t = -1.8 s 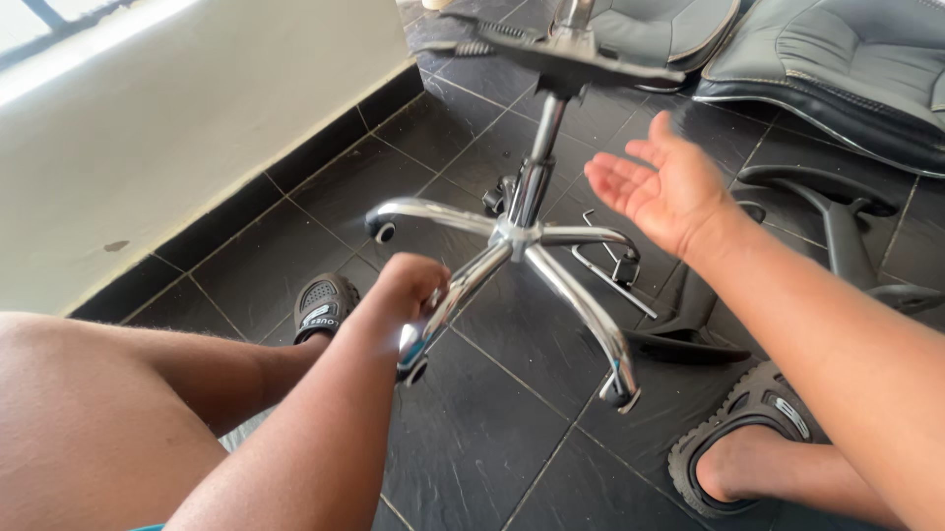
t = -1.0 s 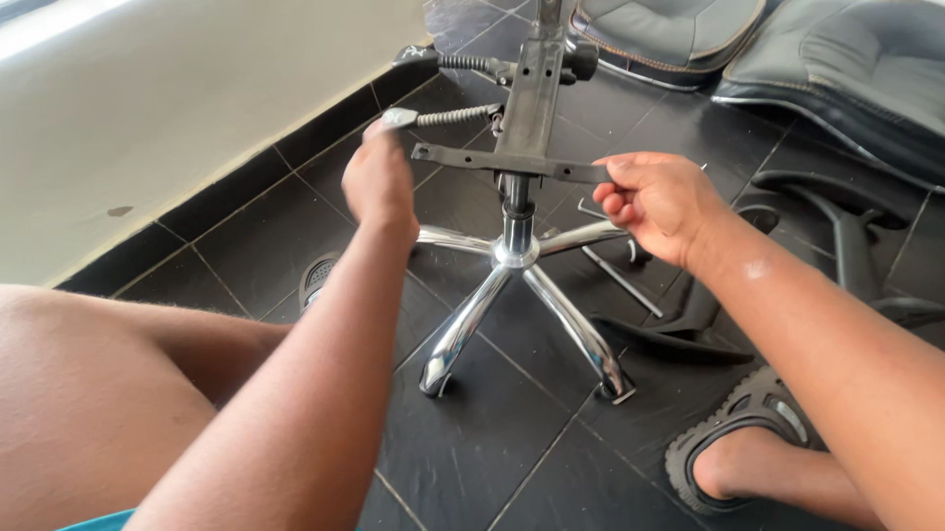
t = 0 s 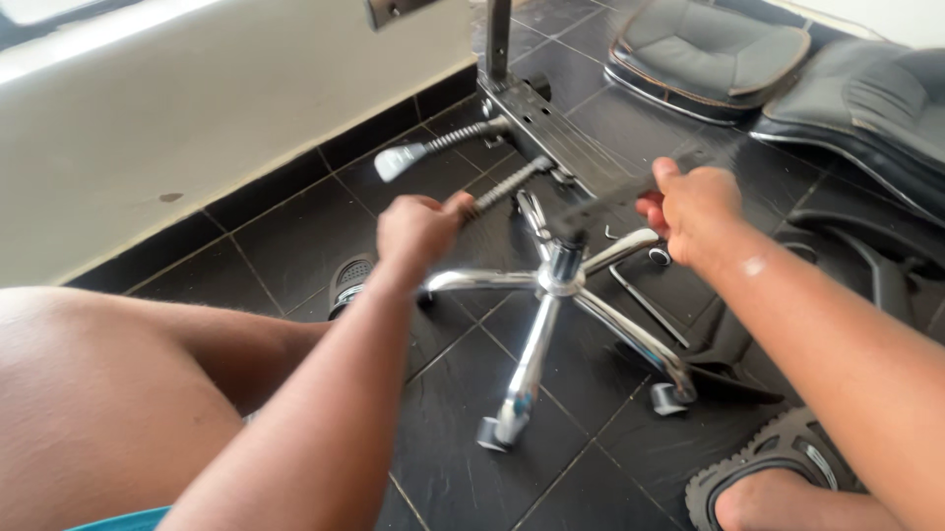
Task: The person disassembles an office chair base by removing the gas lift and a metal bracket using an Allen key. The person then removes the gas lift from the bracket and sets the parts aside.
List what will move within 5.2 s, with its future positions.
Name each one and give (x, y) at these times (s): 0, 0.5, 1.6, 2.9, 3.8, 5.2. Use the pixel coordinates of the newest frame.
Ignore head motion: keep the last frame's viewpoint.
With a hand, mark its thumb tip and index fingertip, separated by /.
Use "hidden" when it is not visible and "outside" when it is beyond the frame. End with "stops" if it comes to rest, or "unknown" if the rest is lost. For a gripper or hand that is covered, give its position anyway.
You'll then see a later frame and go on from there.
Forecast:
office chair base with gas lift and metal bracket: (570, 236) (581, 222) (591, 197) (596, 203) (601, 198) (586, 203)
left hand: (464, 193)/(438, 217) (510, 232)/(500, 278) (476, 229)/(488, 240) (494, 231)/(478, 254) (492, 233)/(481, 241) (494, 251)/(480, 253)
right hand: (653, 164)/(651, 185) (629, 203)/(643, 214) (553, 249)/(538, 258) (532, 265)/(556, 273) (537, 267)/(552, 273) (545, 260)/(563, 264)

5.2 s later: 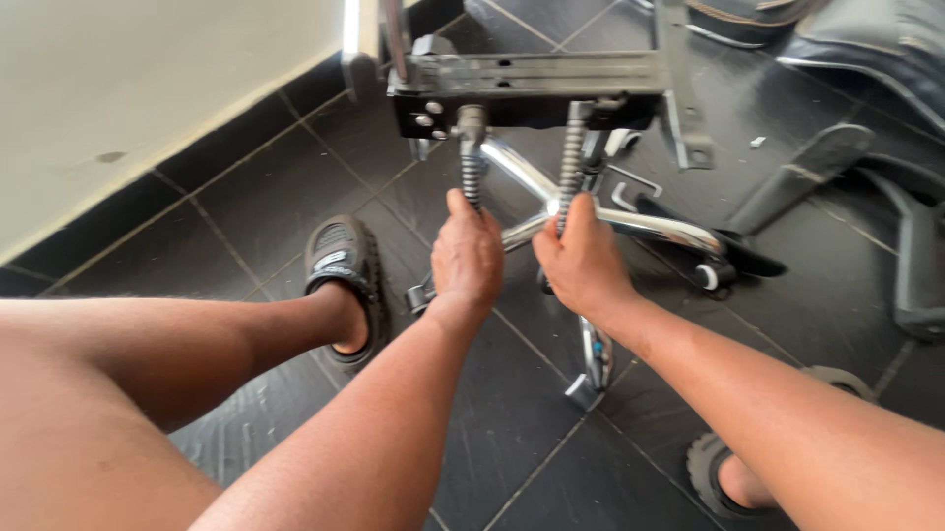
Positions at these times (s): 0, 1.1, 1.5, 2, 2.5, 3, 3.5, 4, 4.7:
office chair base with gas lift and metal bracket: (596, 148) (617, 152) (622, 161) (619, 157) (624, 136) (612, 138) (592, 147) stops
left hand: (484, 208)/(467, 210) outside outside outside (578, 139)/(574, 148) (582, 148)/(592, 127) (567, 115)/(554, 110) (559, 116)/(543, 132) (530, 173)/(504, 193)
right hand: (545, 221)/(567, 224) (572, 189)/(554, 225) (571, 186)/(559, 230) (552, 219)/(568, 232) (615, 179)/(587, 208) (681, 95)/(673, 114) (628, 114)/(619, 133) (667, 89)/(628, 136) (664, 96)/(617, 150)

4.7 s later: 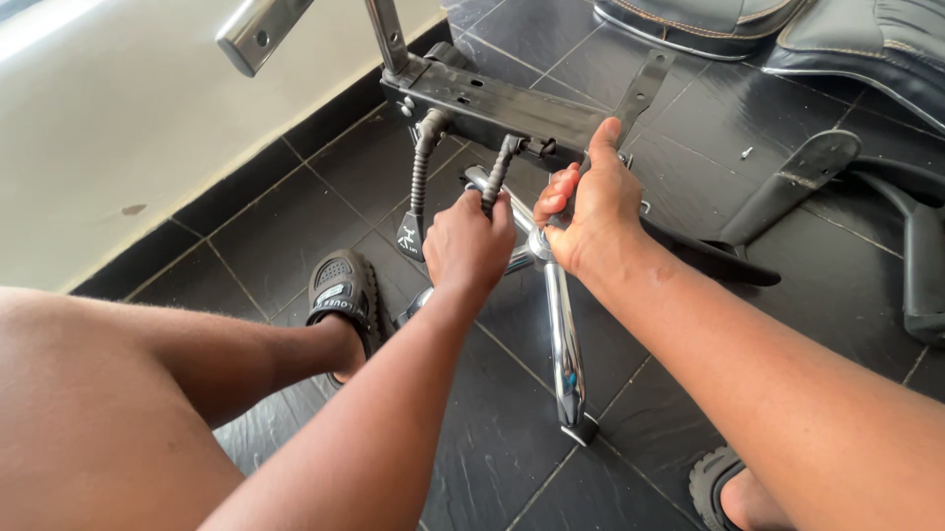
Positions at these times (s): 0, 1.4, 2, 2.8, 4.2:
office chair base with gas lift and metal bracket: (561, 170) (547, 165) (556, 179) (551, 193) (536, 236)
left hand: (504, 196)/(485, 216) (455, 193)/(441, 256) (432, 225)/(439, 242) (425, 200)/(434, 211) (508, 166)/(486, 178)
right hand: (619, 119)/(581, 171) (586, 132)/(566, 180) (573, 142)/(560, 185) (590, 113)/(608, 115) (529, 194)/(594, 231)

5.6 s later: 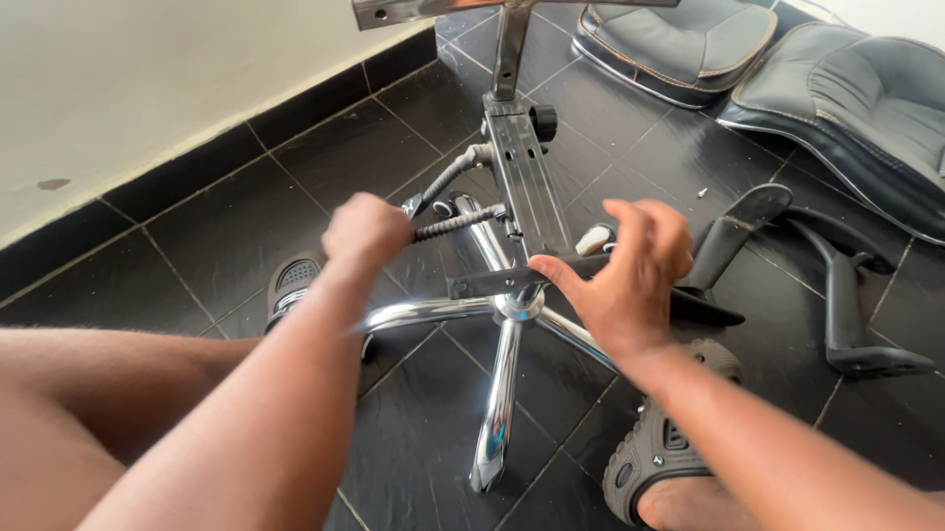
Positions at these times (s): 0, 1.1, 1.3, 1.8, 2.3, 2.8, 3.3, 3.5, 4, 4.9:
office chair base with gas lift and metal bracket: (529, 263) (529, 251) (518, 250) (513, 235) (548, 231) (546, 234) (554, 240) (550, 244) (538, 238) (552, 236)
left hand: (395, 217)/(388, 229) (436, 210)/(407, 264) (437, 227)/(404, 255) (436, 229)/(415, 246) (490, 252)/(483, 293) (509, 259)/(501, 312) (455, 218)/(480, 288) (457, 216)/(474, 285) (494, 251)/(481, 278) (488, 260)/(479, 300)
right hand: (532, 265)/(612, 208) (522, 261)/(530, 256) (510, 260)/(537, 252) (475, 267)/(465, 267) (562, 258)/(552, 261) (597, 248)/(575, 246) (497, 294)/(479, 286) (493, 293)/(480, 287) (627, 217)/(583, 237) (579, 218)/(571, 231)

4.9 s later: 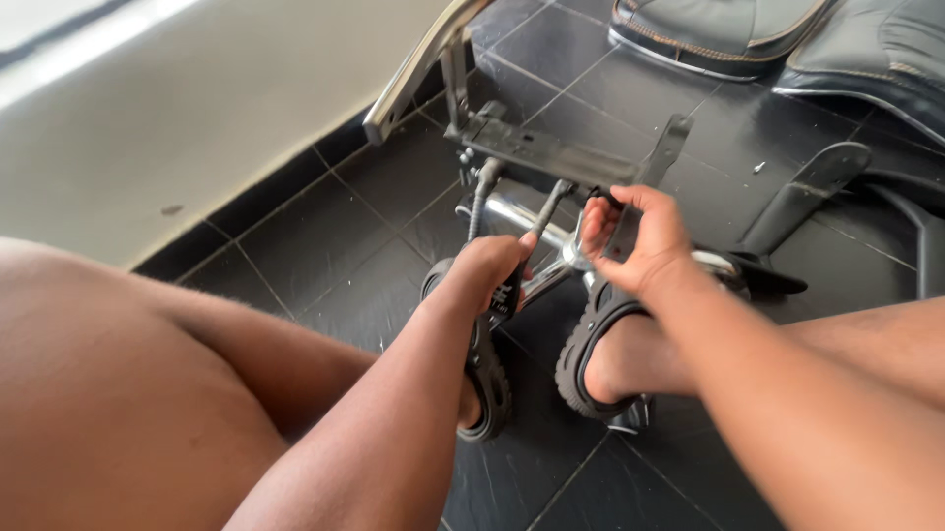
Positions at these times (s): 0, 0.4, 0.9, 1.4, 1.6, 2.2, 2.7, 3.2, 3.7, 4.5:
left hand: (531, 242)/(524, 279) (531, 235)/(516, 281) (540, 226)/(518, 283) (538, 225)/(521, 270) (542, 239)/(523, 272) (550, 229)/(532, 216) (551, 238)/(538, 223) (565, 214)/(560, 208) (567, 218)/(557, 210) (552, 258)/(540, 303)
right hand: (613, 195)/(606, 208) (599, 206)/(626, 225) (595, 213)/(624, 222) (593, 210)/(623, 220) (592, 210)/(621, 219) (593, 201)/(621, 212) (592, 203)/(622, 213) (591, 206)/(622, 213) (592, 207)/(623, 214) (608, 207)/(626, 223)

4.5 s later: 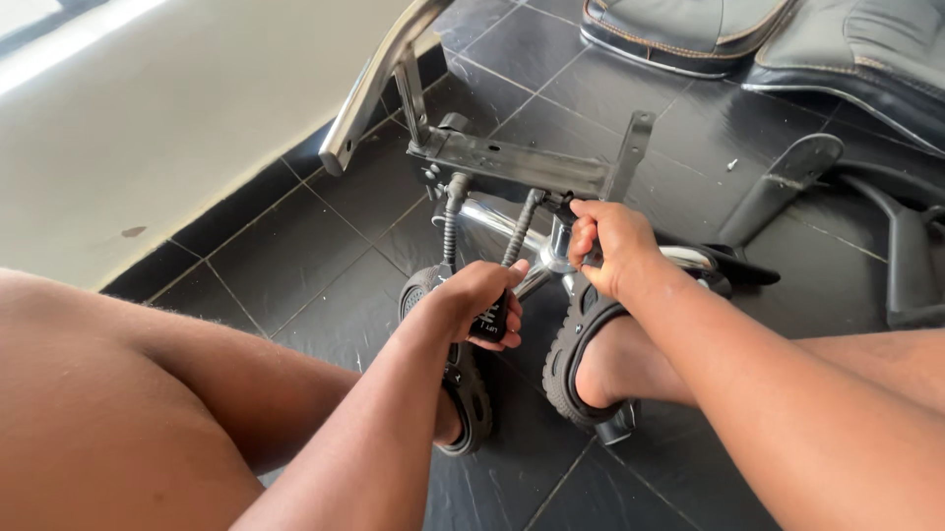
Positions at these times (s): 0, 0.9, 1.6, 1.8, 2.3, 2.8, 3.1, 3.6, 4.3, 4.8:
office chair base with gas lift and metal bracket: (563, 224) (566, 230) (561, 223) (561, 222) (563, 231) (562, 229) (562, 229) (562, 236) (541, 230) (564, 225)
left hand: (525, 264)/(514, 311) (451, 250)/(445, 273) (452, 252)/(444, 288) (451, 252)/(447, 286) (438, 230)/(426, 264) (432, 225)/(425, 254) (435, 230)/(423, 266) (430, 236)/(397, 259) (466, 240)/(463, 234) (529, 230)/(515, 217)
right hand: (579, 208)/(597, 224) (668, 198)/(604, 236) (640, 189)/(597, 219) (640, 190)/(599, 221) (653, 225)/(590, 245) (517, 246)/(489, 287) (517, 250)/(491, 292) (510, 262)/(513, 275) (562, 225)/(563, 253) (626, 193)/(626, 191)

